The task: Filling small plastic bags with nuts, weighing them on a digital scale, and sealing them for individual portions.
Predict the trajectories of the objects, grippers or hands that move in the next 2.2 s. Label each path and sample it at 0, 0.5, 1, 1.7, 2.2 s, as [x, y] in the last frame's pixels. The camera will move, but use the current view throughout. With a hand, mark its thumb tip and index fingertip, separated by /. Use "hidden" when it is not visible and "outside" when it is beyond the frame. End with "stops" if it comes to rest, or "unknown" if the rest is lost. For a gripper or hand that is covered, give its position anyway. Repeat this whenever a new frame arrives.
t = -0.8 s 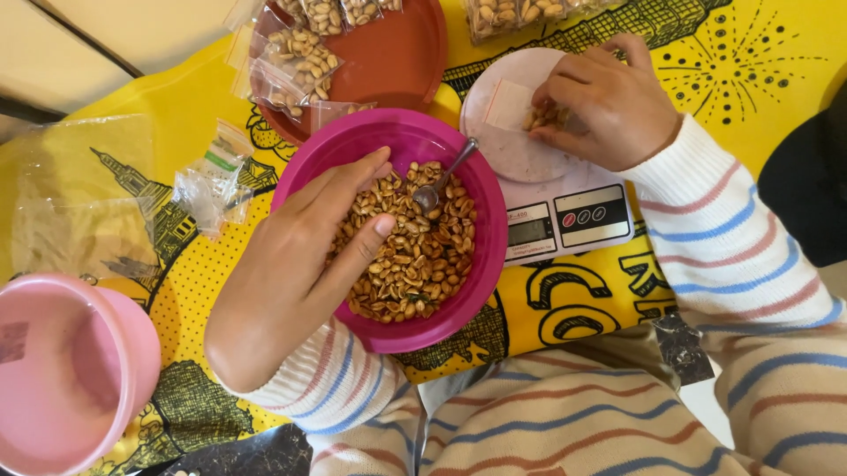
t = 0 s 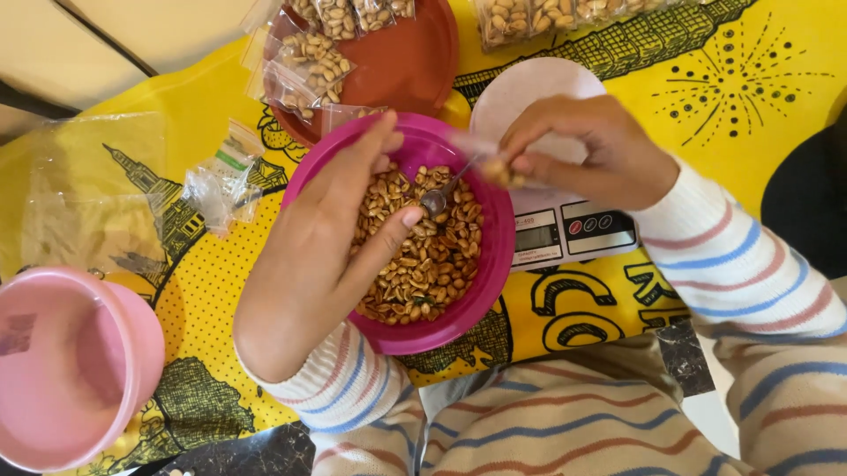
small clear plastic bag of nuts: [490, 163] [437, 187] [427, 203] [423, 172] [423, 182]
left hand: [417, 213]/[392, 119] [401, 203]/[400, 177] [417, 208]/[406, 192] [441, 190]/[423, 193] [405, 191]/[399, 211]
right hand: [514, 166]/[503, 158] [465, 171]/[442, 165] [442, 185]/[439, 183] [427, 169]/[451, 174] [438, 174]/[417, 181]

